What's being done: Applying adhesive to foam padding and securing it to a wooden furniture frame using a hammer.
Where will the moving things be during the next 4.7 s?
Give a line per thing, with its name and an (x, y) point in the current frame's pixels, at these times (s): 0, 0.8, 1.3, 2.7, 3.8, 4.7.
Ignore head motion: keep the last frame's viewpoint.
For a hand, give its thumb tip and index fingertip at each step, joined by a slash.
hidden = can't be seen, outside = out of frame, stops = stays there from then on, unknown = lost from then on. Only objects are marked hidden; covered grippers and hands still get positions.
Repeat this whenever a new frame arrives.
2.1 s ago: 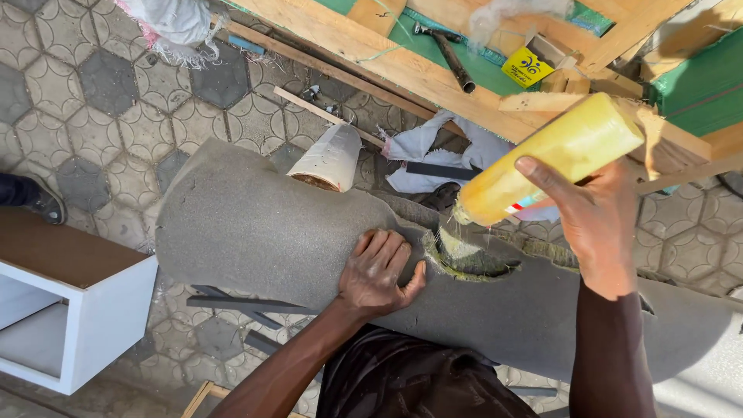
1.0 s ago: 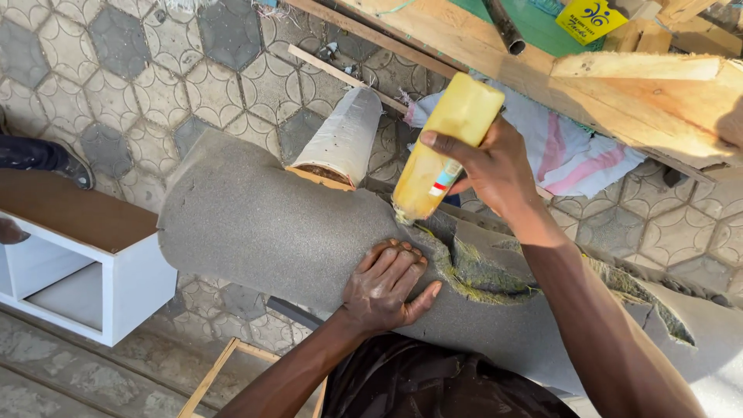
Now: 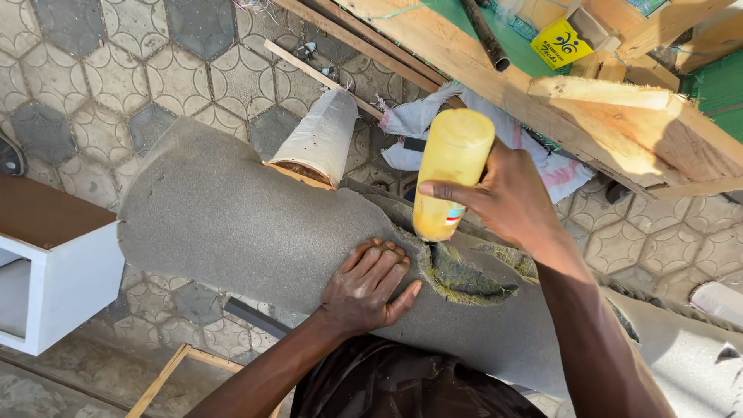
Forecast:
yellow glue bottle with blue cap: (450, 174) (436, 155) (415, 178) (460, 149) (381, 139) (411, 136)
left hand: (421, 284)/(406, 265) (418, 283)/(404, 267) (419, 284)/(406, 267) (386, 268)/(365, 220) (397, 267)/(373, 241) (397, 264)/(373, 241)
right hand: (431, 195)/(448, 158) (417, 174)/(449, 138) (386, 183)/(434, 164) (431, 156)/(450, 134) (357, 149)/(385, 123) (396, 115)/(419, 114)

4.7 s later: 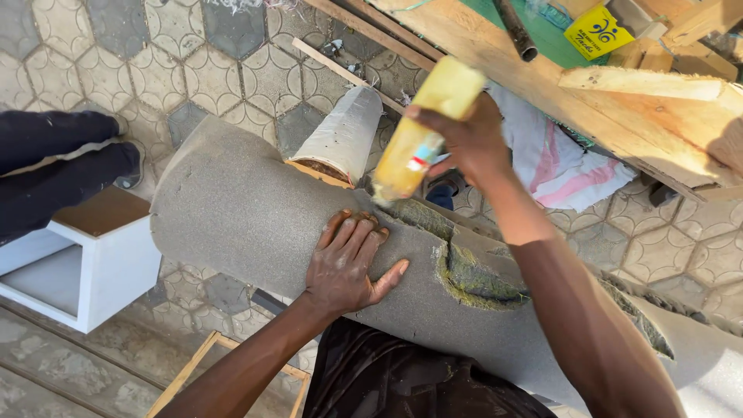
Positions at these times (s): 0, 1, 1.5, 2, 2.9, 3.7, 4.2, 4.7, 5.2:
yellow glue bottle with blue cap: (427, 130) (429, 154) (493, 172) (510, 151) (510, 221) (517, 219) (589, 229) (558, 246) outside
left hand: (408, 261)/(386, 237) (410, 262)/(386, 236) (412, 275)/(411, 257) (413, 268)/(402, 260) (411, 267)/(403, 259) (423, 253)/(421, 242) (421, 251)/(421, 241) stops
right hand: (411, 109)/(436, 108) (409, 139)/(436, 125) (485, 156)/(492, 139) (496, 142)/(510, 125) (481, 216)/(525, 201) (491, 223)/(523, 184) (546, 241)/(615, 167) (517, 260)/(565, 195) outside

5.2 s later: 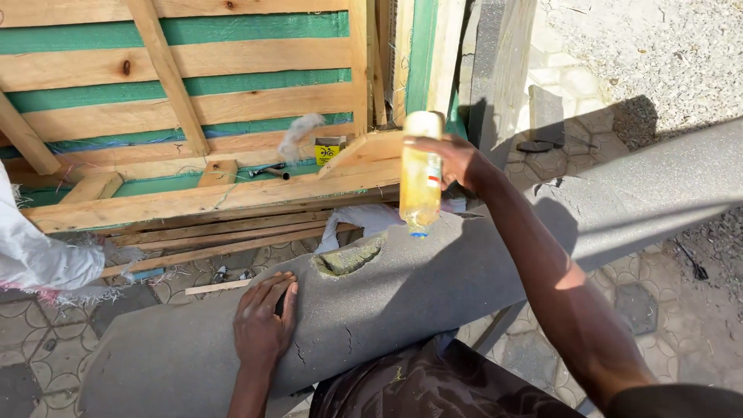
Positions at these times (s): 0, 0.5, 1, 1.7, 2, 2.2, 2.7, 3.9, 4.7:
yellow glue bottle with blue cap: (421, 172) (524, 192) (560, 136) (466, 134) (416, 157) (396, 191) (398, 198) (363, 194) (360, 199)
left hand: (294, 288)/(294, 279) (289, 263)/(290, 255) (329, 252)/(318, 248) (459, 265)/(437, 263) (462, 268)/(438, 274) (459, 262)/(438, 267) (456, 264)/(438, 264) (450, 258)/(434, 256) (451, 258)/(435, 256)
right hand: (411, 145)/(403, 139) (550, 169)/(528, 176) (581, 114)/(569, 131) (465, 140)/(462, 115) (411, 163)/(410, 164) (387, 194)/(395, 199) (384, 192)/(383, 196) (354, 188)/(366, 189) (346, 192)/(346, 192)

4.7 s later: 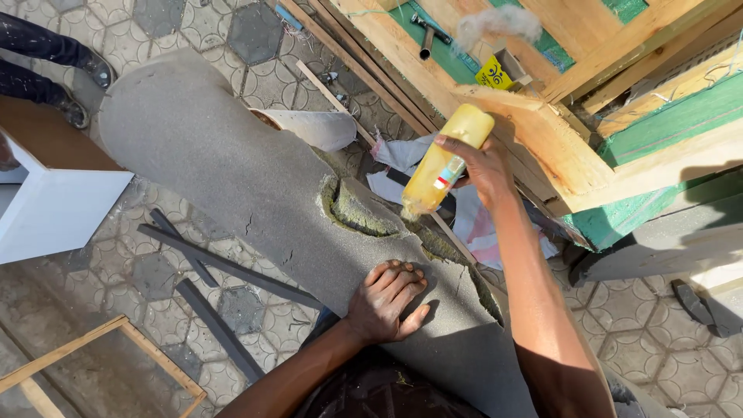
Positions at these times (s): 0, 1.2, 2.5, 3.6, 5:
yellow glue bottle with blue cap: (446, 161) (575, 227) (565, 251) outside outside
left hand: (430, 306)/(425, 285) (468, 324)/(470, 291) (488, 321)/(484, 299) (503, 327)/(508, 309) outside
right hand: (440, 141)/(446, 140) (583, 201)/(591, 218) (576, 242)/(593, 238) outside (742, 403)/outside

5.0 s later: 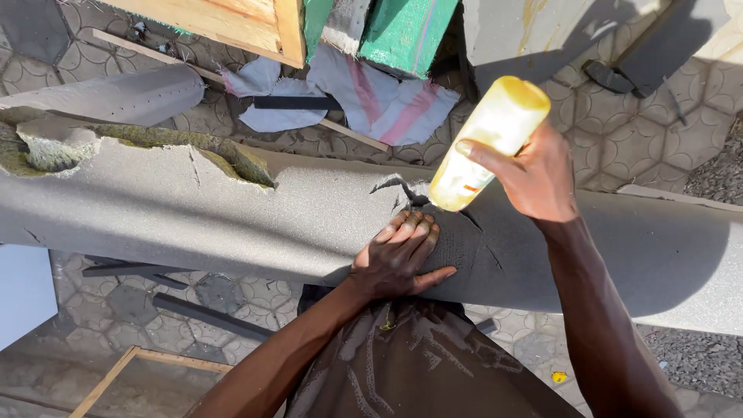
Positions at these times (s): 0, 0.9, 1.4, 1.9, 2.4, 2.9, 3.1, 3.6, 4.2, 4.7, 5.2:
yellow glue bottle with blue cap: (488, 144) (517, 124) (493, 166) (517, 194) (495, 158) (529, 126) (489, 108) (440, 127) (446, 107) (432, 103) (402, 117)
left hand: (457, 269)/(438, 228) (458, 292)/(446, 245) (456, 299)/(441, 256) (459, 292)/(446, 248) (458, 282)/(440, 239) (456, 280)/(444, 237) (439, 269)/(417, 224) (440, 258)/(415, 233) (436, 248)/(410, 217) (432, 255)/(407, 225) (432, 261)/(408, 235)
right hand: (472, 153)/(492, 122) (499, 116)/(533, 102) (476, 161)/(511, 141) (493, 193)/(528, 151) (471, 158)/(507, 128) (511, 110)/(534, 94) (482, 96)/(504, 85) (414, 128)/(462, 97) (437, 95)/(471, 86) (417, 86)/(451, 75) (378, 115)/(423, 96)

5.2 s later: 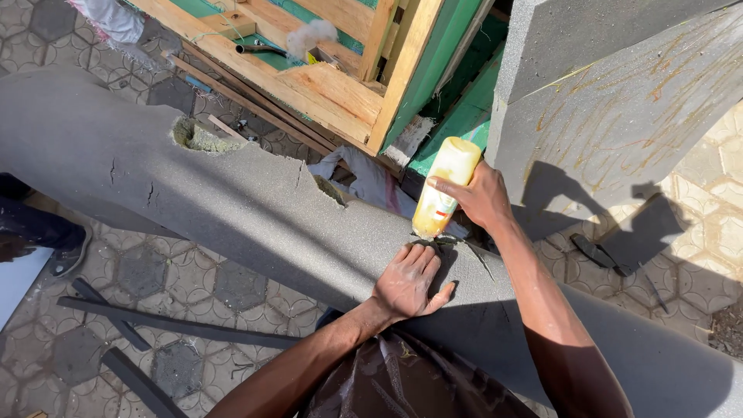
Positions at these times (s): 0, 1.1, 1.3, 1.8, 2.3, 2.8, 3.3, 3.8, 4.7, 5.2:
yellow glue bottle with blue cap: (446, 188) (480, 187) (473, 183) (472, 182) (465, 172) (481, 187) (532, 193) (581, 223) (364, 46) (392, 78)
left hand: (455, 284)/(437, 267) (451, 283)/(436, 265) (450, 285)/(436, 266) (439, 279)/(424, 250) (436, 274)/(421, 255) (438, 275)/(423, 256) (423, 271)/(413, 261) (239, 203)/(227, 192) (241, 205)/(241, 194) (289, 245)/(285, 237)
right hand: (432, 180)/(461, 181) (480, 171)/(494, 179) (474, 168)/(487, 175) (464, 168)/(486, 173) (450, 157)/(481, 162) (477, 177)/(499, 179) (551, 164)/(537, 167) (618, 215)/(586, 202) (350, 16)/(362, 30) (375, 69)/(390, 54)

